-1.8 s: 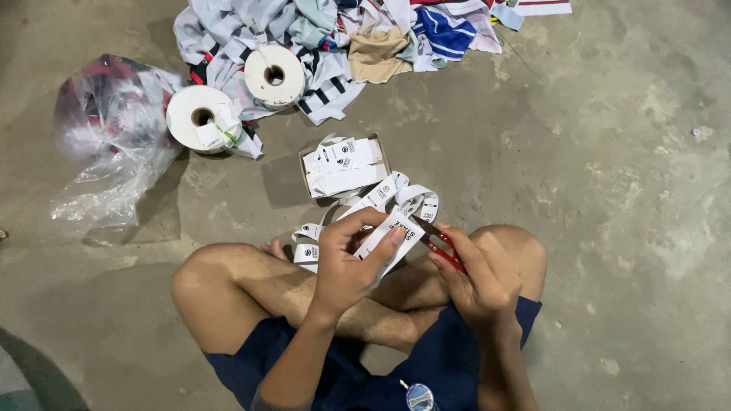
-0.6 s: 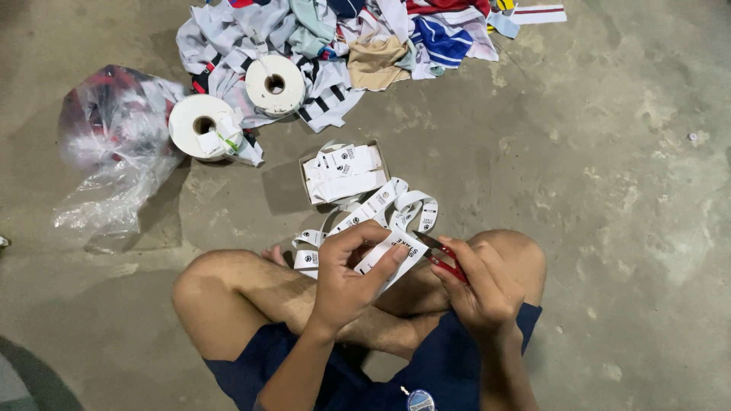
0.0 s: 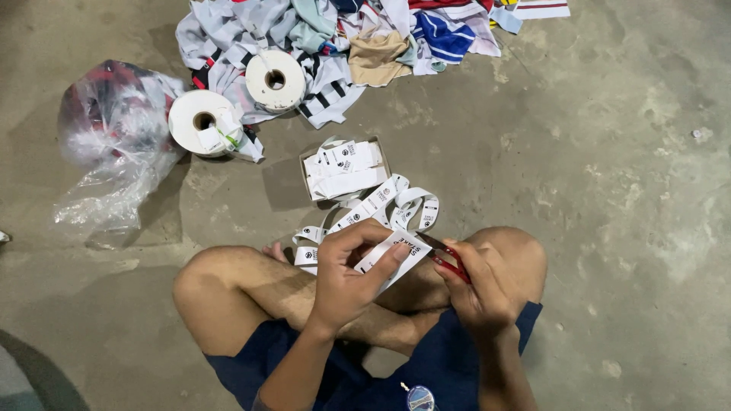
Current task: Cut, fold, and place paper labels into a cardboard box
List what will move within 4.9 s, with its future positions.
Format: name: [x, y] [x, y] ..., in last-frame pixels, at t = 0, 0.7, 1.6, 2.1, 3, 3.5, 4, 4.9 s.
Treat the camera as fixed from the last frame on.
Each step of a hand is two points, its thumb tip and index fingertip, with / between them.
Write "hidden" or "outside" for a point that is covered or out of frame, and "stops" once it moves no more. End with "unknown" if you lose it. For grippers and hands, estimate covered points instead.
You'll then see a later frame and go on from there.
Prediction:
red thread snips: [445, 257] [448, 259] [423, 211] [439, 206] [414, 162] [380, 158] [415, 223] [461, 219]
long white printed label strip: [372, 208] [373, 209] [352, 224] [352, 226] [351, 222] [350, 228] stops
white printed paper label: [396, 255] [400, 257] [396, 222] [406, 211] [386, 168] [348, 167] [342, 169] [342, 169]
left hand: [406, 245]/[398, 253] [412, 249]/[407, 253] [394, 210]/[396, 222] [380, 205]/[385, 211] [399, 237]/[398, 238] [399, 232]/[399, 229] [383, 202]/[381, 206] [406, 217]/[407, 212]
right hand: [437, 263]/[451, 241] [439, 264]/[453, 243] [404, 211]/[405, 212] [421, 206]/[418, 213] [391, 163]/[392, 169] [376, 153]/[372, 170] [392, 226]/[395, 221] [419, 221]/[444, 235]

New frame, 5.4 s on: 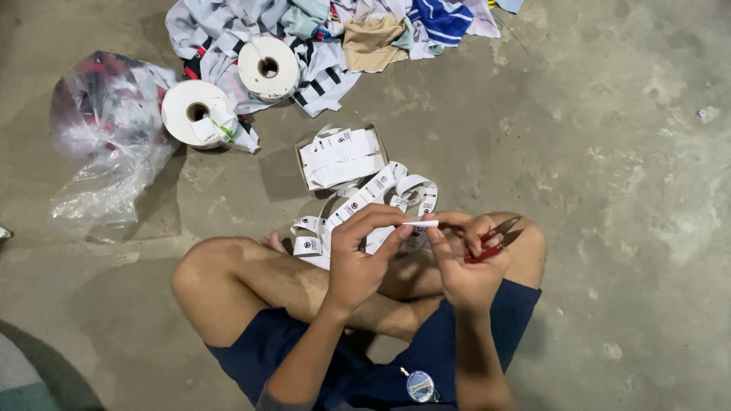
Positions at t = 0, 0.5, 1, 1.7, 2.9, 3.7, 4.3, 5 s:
red thread snips: [492, 240] [500, 256] [502, 261] [497, 264] [502, 262] [496, 251] [490, 252] [519, 225]
white printed paper label: [420, 224] [418, 240] [414, 246] [416, 253] [417, 254] [408, 249] [407, 244] [418, 221]
left hand: [411, 227]/[411, 222] [412, 243]/[410, 236] [411, 248]/[405, 243] [408, 254]/[407, 254] [402, 251]/[405, 250] [395, 242]/[398, 239] [396, 237]/[395, 233] [410, 238]/[413, 233]
right hand: [424, 225]/[464, 253] [430, 240]/[469, 264] [429, 242]/[469, 270] [419, 256]/[459, 271] [416, 256]/[454, 268] [418, 241]/[456, 279] [410, 244]/[457, 278] [437, 210]/[488, 246]

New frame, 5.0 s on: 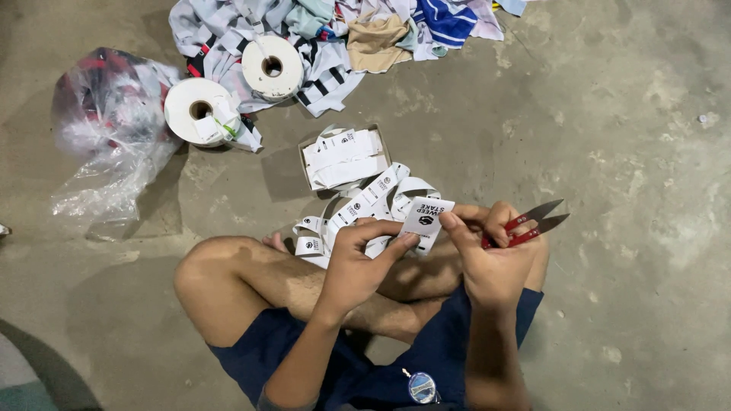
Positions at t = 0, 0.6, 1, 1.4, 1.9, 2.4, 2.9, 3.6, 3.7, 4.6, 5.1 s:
red thread snips: [525, 226] [523, 214] [525, 223] [529, 225] [542, 228] [509, 243] [512, 249] [516, 259] [517, 259] [523, 257] [523, 254]
white printed paper label: [424, 221] [427, 225] [430, 237] [429, 245] [426, 255] [423, 253] [415, 245] [414, 252] stops
left hand: [416, 238]/[418, 233] [416, 240]/[416, 235] [419, 243]/[421, 241] [415, 250]/[419, 247] [414, 259]/[414, 259] [414, 254]/[410, 229] [409, 250]/[407, 232] [403, 250]/[404, 245] [404, 251]/[406, 246] [411, 254]/[408, 248] [409, 256]/[408, 249]
right hand: [443, 210]/[494, 247] [436, 219]/[487, 236] [430, 222]/[483, 246] [436, 229]/[494, 249] [438, 234]/[495, 254] [412, 244]/[469, 267] [437, 257]/[481, 272] [434, 267]/[479, 278] [425, 259]/[477, 275] [439, 266]/[482, 280] [436, 253]/[481, 269]

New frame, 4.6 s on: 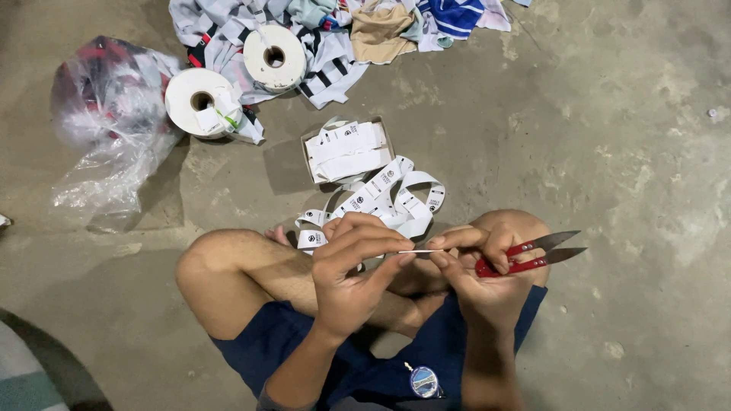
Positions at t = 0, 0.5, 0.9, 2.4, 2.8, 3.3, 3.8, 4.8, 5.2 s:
red thread snips: [530, 255] [530, 252] [515, 244] [448, 236] [448, 237] [447, 246] [444, 249] stops
white printed paper label: [420, 252] [419, 252] [414, 242] [390, 228] [394, 232] [390, 238] [390, 241] [392, 248] [392, 250]
left hand: [417, 252]/[413, 246] [414, 254]/[413, 247] [411, 239]/[413, 234] [404, 217]/[405, 217] [404, 226]/[402, 220] [408, 232]/[404, 226] [409, 237]/[406, 231] [414, 242]/[406, 239] [415, 242]/[405, 240]
right hand: [444, 263]/[487, 277] [440, 250]/[487, 266] [417, 244]/[469, 264] [427, 238]/[436, 214] [426, 242]/[440, 216] [428, 248]/[447, 235] [424, 250]/[443, 236] [424, 250]/[443, 241] [425, 251]/[442, 244]

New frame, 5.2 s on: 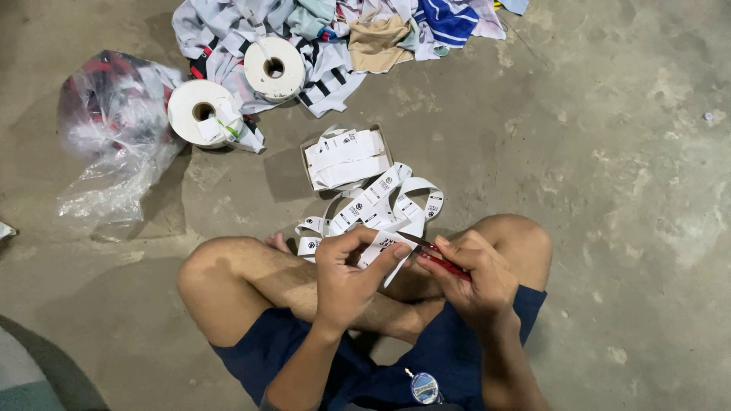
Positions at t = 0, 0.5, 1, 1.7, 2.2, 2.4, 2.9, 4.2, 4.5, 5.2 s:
red thread snips: [437, 256] [438, 257] [436, 258] [456, 248] [456, 201] [470, 186] [374, 119] [427, 204] [435, 204] [455, 203]
long white printed label strip: [370, 204] [371, 204] [370, 205] [368, 204] [364, 206] [370, 214] [351, 216] [352, 217] [350, 218] [368, 229]
white printed paper label: [387, 253] [393, 257] [391, 260] [392, 259] [417, 215] [429, 187] [340, 131] [339, 159] [339, 159] hidden
left hand: [410, 246]/[400, 243] [417, 254]/[406, 251] [418, 258]/[408, 258] [419, 253]/[413, 250] [403, 207]/[400, 228] [394, 194]/[394, 216] [401, 222]/[406, 224] [397, 198]/[397, 209] [402, 214]/[398, 211] [396, 216]/[400, 213]
right hand: [420, 255]/[437, 247] [420, 257]/[438, 246] [421, 257]/[437, 248] [434, 253]/[455, 230] [433, 196]/[435, 197] [453, 180]/[452, 189] [358, 117]/[363, 132] [398, 214]/[418, 213] [406, 206]/[424, 211] [423, 201]/[443, 214]

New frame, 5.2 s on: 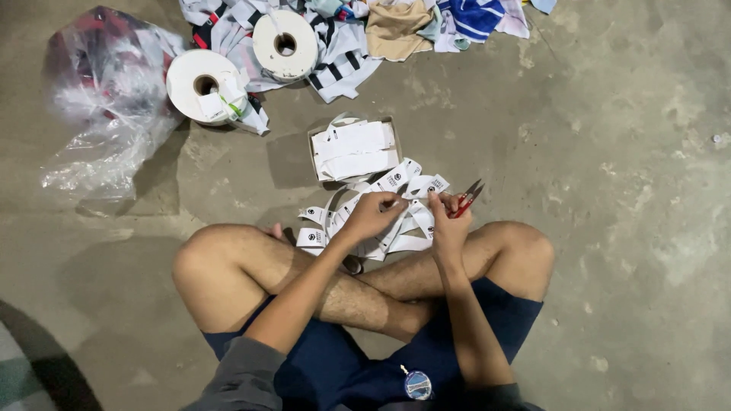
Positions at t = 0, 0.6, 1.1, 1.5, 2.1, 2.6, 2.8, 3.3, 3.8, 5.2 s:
red thread snips: [466, 200] [448, 203] [452, 201] [452, 201] [452, 200] [452, 200] [451, 200] [453, 200] [454, 200] [429, 201]
left hand: [405, 207]/[408, 204] [408, 201]/[404, 195] [406, 198]/[407, 192] [407, 198]/[405, 188] [407, 194]/[405, 187] stops
right hand: [433, 194]/[453, 209] [414, 196]/[433, 209] [412, 199]/[438, 208] [415, 197]/[439, 207] [415, 197]/[438, 206] [415, 196]/[439, 205] [414, 196]/[437, 205] [415, 196]/[436, 201] [416, 196]/[437, 201] [411, 197]/[414, 194]

